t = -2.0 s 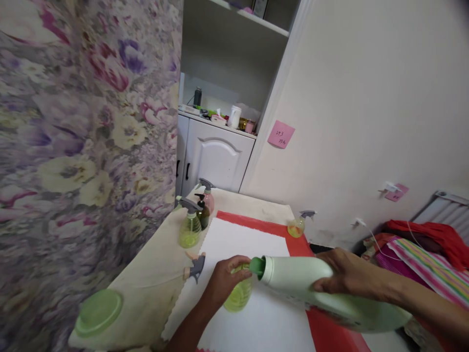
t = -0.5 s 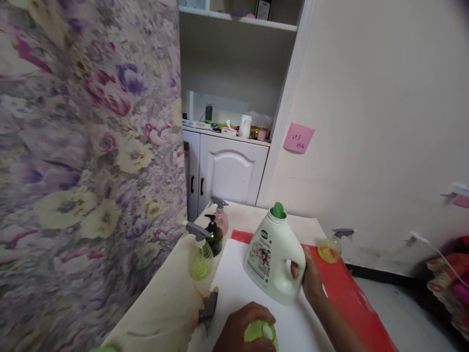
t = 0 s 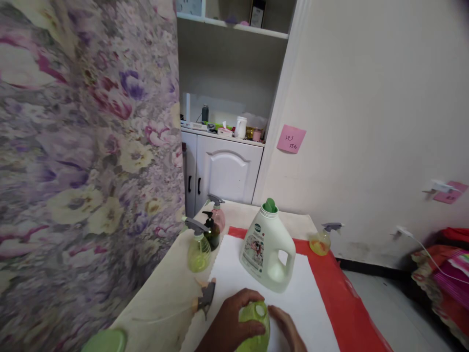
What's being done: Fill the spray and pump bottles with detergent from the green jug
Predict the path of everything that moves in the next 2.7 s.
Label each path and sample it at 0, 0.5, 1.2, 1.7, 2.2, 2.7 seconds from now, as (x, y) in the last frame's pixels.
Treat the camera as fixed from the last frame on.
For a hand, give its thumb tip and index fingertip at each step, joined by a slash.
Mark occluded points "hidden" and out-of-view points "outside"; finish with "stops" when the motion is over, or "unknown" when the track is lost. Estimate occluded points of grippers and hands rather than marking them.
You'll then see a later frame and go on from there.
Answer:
grey spray head with peach collar: (205, 295) (208, 297) (224, 269) (224, 262) (259, 286) (263, 285)
left hand: (261, 333)/(265, 304) (198, 305)/(206, 297) (220, 285)/(221, 269) (240, 272)/(233, 255) (267, 302)/(261, 288) (271, 300)/(265, 288)
right hand: (271, 347)/(274, 309) outside/(262, 306) outside/(260, 305) outside/(259, 303) outside/(259, 300) outside/(265, 303)

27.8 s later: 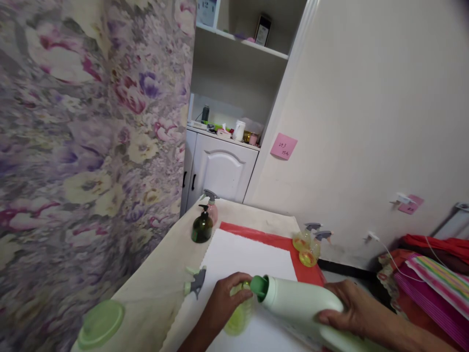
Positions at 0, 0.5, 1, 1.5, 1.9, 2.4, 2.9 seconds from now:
pale green detergent jug: (322, 315) (327, 315) (333, 313) (335, 311) stops
right hand: (318, 315)/(325, 316) (318, 311)/(328, 310) (319, 308)/(332, 308) (319, 309)/(327, 302) (319, 307)/(328, 301) (323, 309)/(330, 302) (320, 308)/(328, 298)

